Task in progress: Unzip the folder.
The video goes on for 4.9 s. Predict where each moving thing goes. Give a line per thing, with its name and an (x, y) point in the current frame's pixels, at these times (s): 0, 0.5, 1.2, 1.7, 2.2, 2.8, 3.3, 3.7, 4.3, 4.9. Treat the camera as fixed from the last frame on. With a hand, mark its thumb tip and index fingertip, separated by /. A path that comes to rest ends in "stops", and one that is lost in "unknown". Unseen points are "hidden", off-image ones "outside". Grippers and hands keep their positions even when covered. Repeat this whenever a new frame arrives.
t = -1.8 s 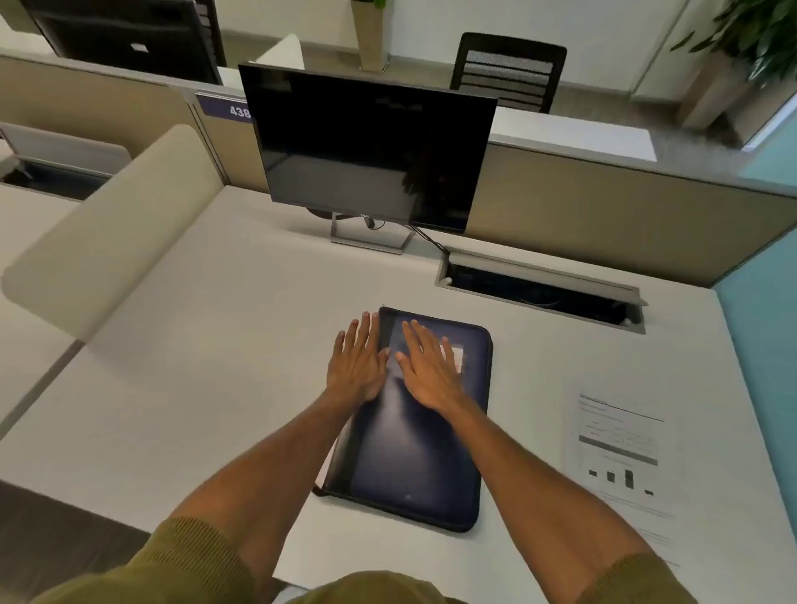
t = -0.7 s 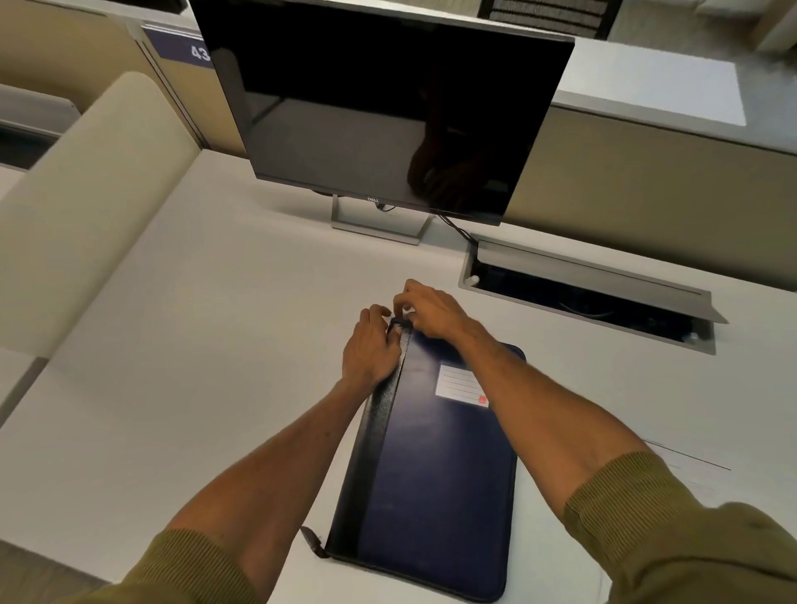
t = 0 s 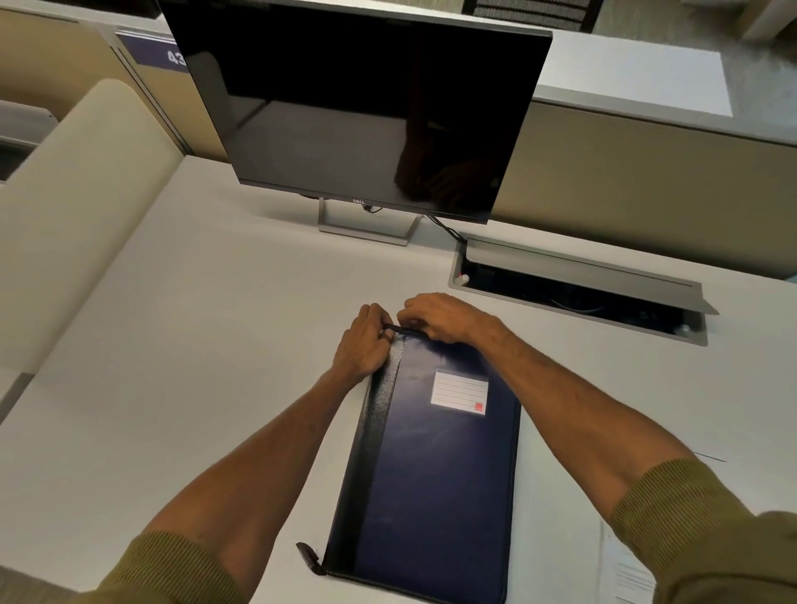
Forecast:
left hand: (384, 332)/(386, 325) (396, 332)/(399, 325) (377, 334)/(378, 327) (453, 344)/(455, 320) (496, 358)/(495, 343) (495, 360)/(493, 342) (508, 405)/(522, 373) (494, 505)/(516, 480) (495, 493)/(518, 463) (376, 521)/(323, 487)
right hand: (419, 323)/(417, 329) (455, 330)/(451, 336) (518, 348)/(509, 352) (528, 365)/(522, 364) (531, 385)/(525, 387) (514, 495)/(513, 494) (518, 524)/(512, 520) (517, 526)/(516, 524) outside outside

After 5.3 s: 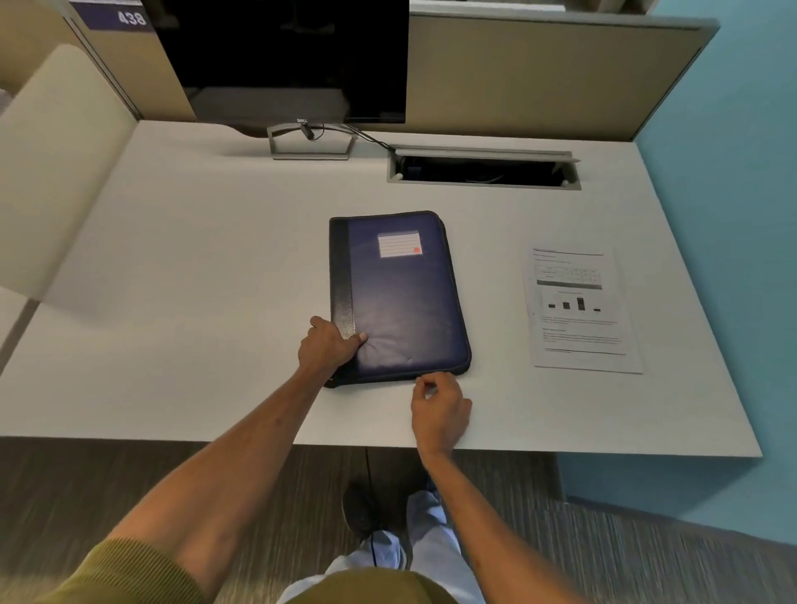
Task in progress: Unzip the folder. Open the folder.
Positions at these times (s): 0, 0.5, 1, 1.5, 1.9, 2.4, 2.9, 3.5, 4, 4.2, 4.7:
left hand: (365, 333)/(317, 327) (366, 336)/(326, 334) (340, 366)/(332, 358) (368, 389)/(353, 391) (353, 388)/(347, 389) (328, 388)/(320, 387) (326, 383)/(324, 381) (343, 323)/(338, 309) (364, 330)/(358, 306) (368, 328)/(361, 307) (365, 270)/(351, 298)
right hand: (422, 384)/(423, 385) (362, 390)/(364, 389) (376, 373)/(378, 367) (374, 380)/(356, 343) (373, 379)/(357, 345) (376, 370)/(362, 341) (379, 366)/(364, 335) (378, 374)/(366, 342) (458, 337)/(479, 328) (460, 332)/(478, 331) (422, 255)/(421, 273)

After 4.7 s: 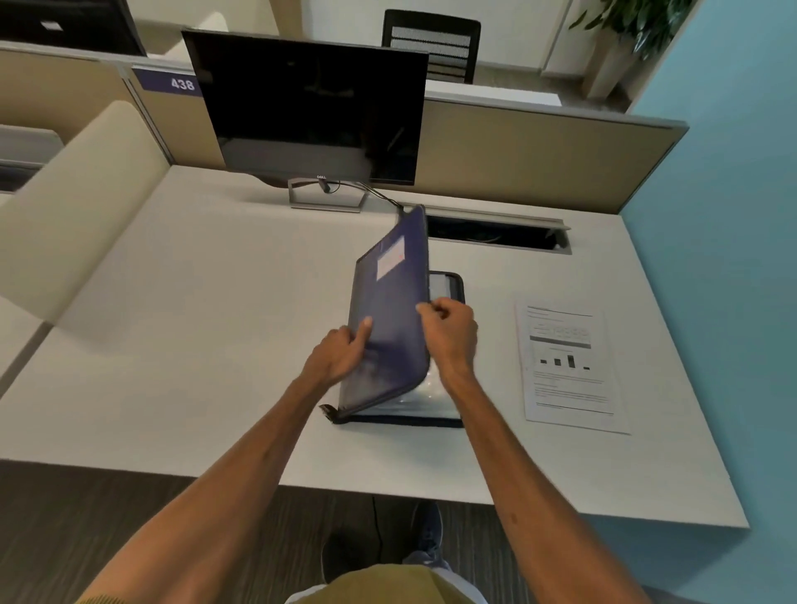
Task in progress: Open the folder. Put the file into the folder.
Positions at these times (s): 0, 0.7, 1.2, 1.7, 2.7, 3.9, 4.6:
navy zip folder: (398, 339) (346, 337) stops
printed paper document: (569, 364) (569, 364) (569, 364) (569, 364) (569, 364) (553, 345) (558, 294)
left hand: (371, 317)/(355, 342) (245, 306)/(231, 286) (257, 353)/(231, 326) (304, 345)/(279, 320) (551, 346)/(535, 318) (530, 318)/(521, 311) (528, 297)/(522, 284)
right hand: (425, 307)/(423, 324) (289, 366)/(288, 327) (305, 392)/(308, 354) (341, 385)/(342, 346) (591, 355)/(607, 334) (591, 330)/(591, 328) (580, 317)/(581, 310)

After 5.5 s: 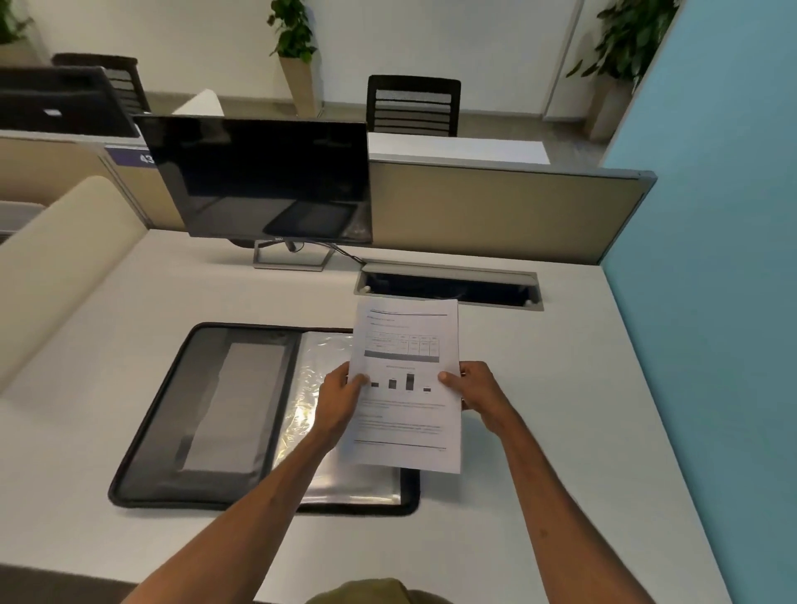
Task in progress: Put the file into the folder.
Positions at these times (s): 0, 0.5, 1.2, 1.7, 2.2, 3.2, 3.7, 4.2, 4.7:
printed paper document: (403, 384) (438, 320) (410, 302) (440, 281) (403, 246) (360, 284) stops
left hand: (366, 375)/(371, 370) (328, 363)/(335, 344) (352, 377)/(349, 337) (349, 359)/(347, 330) (341, 345)/(343, 334) (345, 333)/(345, 331) (316, 334)/(319, 330) (316, 330)/(318, 328) (308, 328)/(311, 325)
right hand: (443, 373)/(439, 369) (464, 335)/(464, 333) (432, 313)/(432, 308) (458, 301)/(458, 299) (425, 270)/(423, 270) (387, 288)/(389, 290) stops

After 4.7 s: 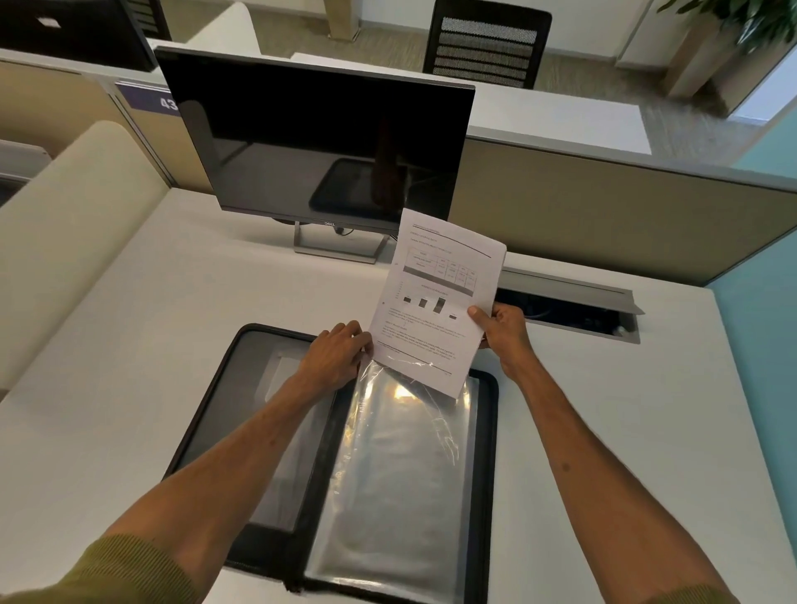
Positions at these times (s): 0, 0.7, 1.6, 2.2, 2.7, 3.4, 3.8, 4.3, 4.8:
printed paper document: (437, 304) (420, 331) (421, 360) (417, 383) (408, 414) (399, 461) (396, 482) stops
left hand: (366, 350)/(368, 344) (395, 363)/(394, 355) (404, 371)/(410, 364) (407, 368)/(411, 364) (406, 367)/(408, 362) (403, 362)/(406, 356) (404, 365)/(404, 359) (402, 367)/(405, 358) (377, 423)/(376, 377)
right hand: (471, 310)/(472, 306) (453, 326)/(452, 324) (461, 328)/(458, 329) (463, 319)/(468, 313) (460, 343)/(455, 339) (433, 365)/(423, 367) (419, 390)/(421, 379) (430, 382)/(427, 373) (419, 428)/(417, 389)

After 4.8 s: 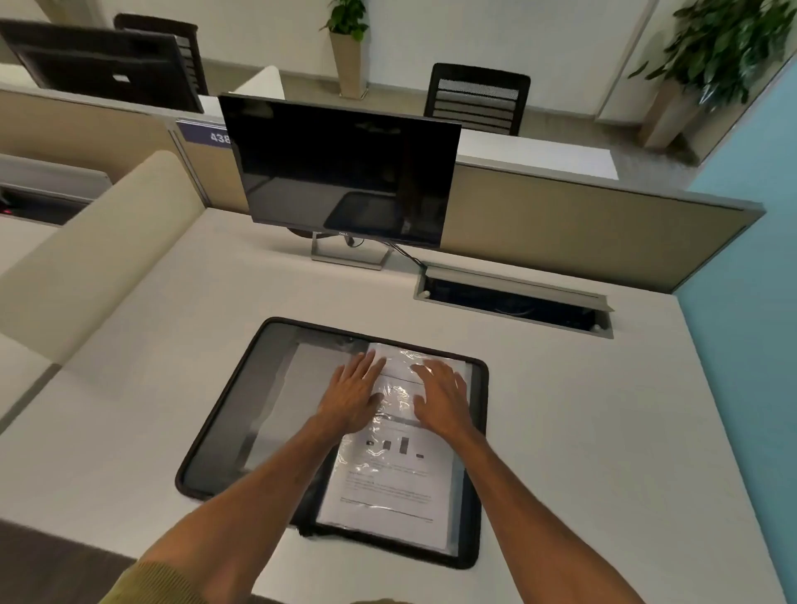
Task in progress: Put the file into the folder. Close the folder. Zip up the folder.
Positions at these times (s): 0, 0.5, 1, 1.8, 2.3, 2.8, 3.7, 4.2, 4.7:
navy zip folder: (339, 433) (339, 433) (341, 434) (337, 441) (390, 462) (420, 450) (420, 437) (420, 437) (411, 435)
left hand: (382, 390)/(381, 352) (287, 440)/(278, 403) (214, 437)/(210, 404) (215, 373)/(234, 367) (332, 373)/(347, 353) (428, 451)/(423, 404) (408, 470)/(408, 420) (327, 476)/(353, 444) (314, 519)/(320, 506)
right hand: (417, 394)/(416, 362) (342, 447)/(334, 409) (301, 462)/(301, 419) (300, 436)/(303, 410) (353, 381)/(349, 390) (479, 427)/(480, 447) (416, 488)/(425, 442) (412, 473)/(416, 436) (314, 533)/(332, 529)

